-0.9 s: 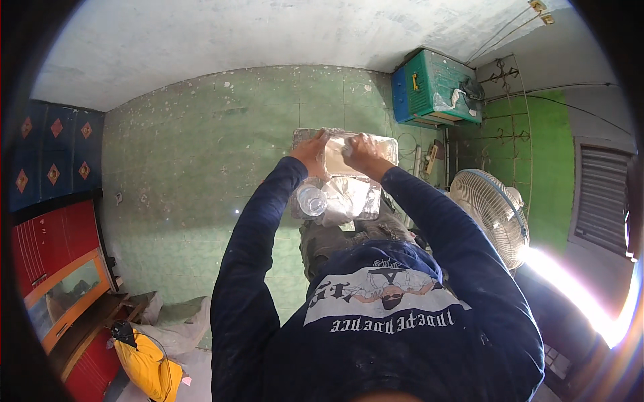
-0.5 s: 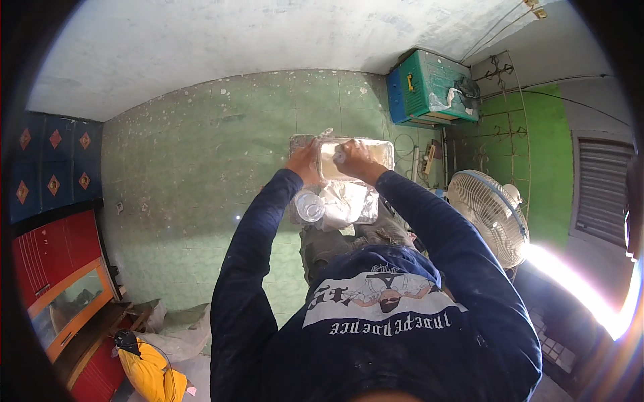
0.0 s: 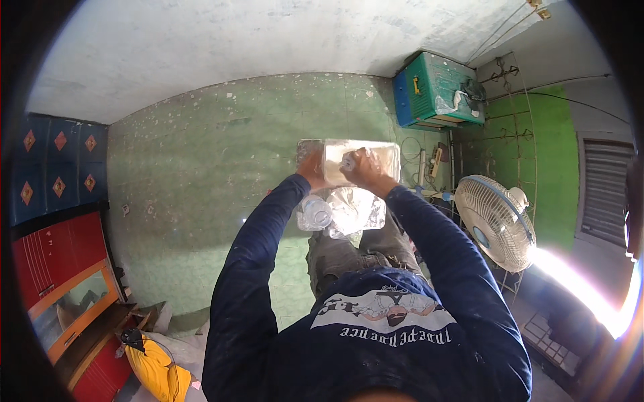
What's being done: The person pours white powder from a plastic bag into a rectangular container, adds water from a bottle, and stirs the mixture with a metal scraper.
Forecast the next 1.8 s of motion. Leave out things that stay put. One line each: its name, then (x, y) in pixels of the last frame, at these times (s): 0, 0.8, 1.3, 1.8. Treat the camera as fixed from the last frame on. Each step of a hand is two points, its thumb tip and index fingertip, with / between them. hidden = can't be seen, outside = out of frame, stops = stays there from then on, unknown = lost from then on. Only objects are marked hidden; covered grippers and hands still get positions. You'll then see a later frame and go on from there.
rectangular plastic container: (361, 164) (318, 229) (320, 306) (247, 331)
metal scraper: (349, 162) (326, 241) (306, 318) (265, 343)
left hand: (338, 180)/(335, 144) (291, 257)/(268, 203) (313, 322)/(287, 304) (245, 341)/(214, 330)
right hand: (345, 167)/(349, 151) (319, 251)/(317, 224) (301, 323)/(301, 313) (264, 350)/(264, 333)

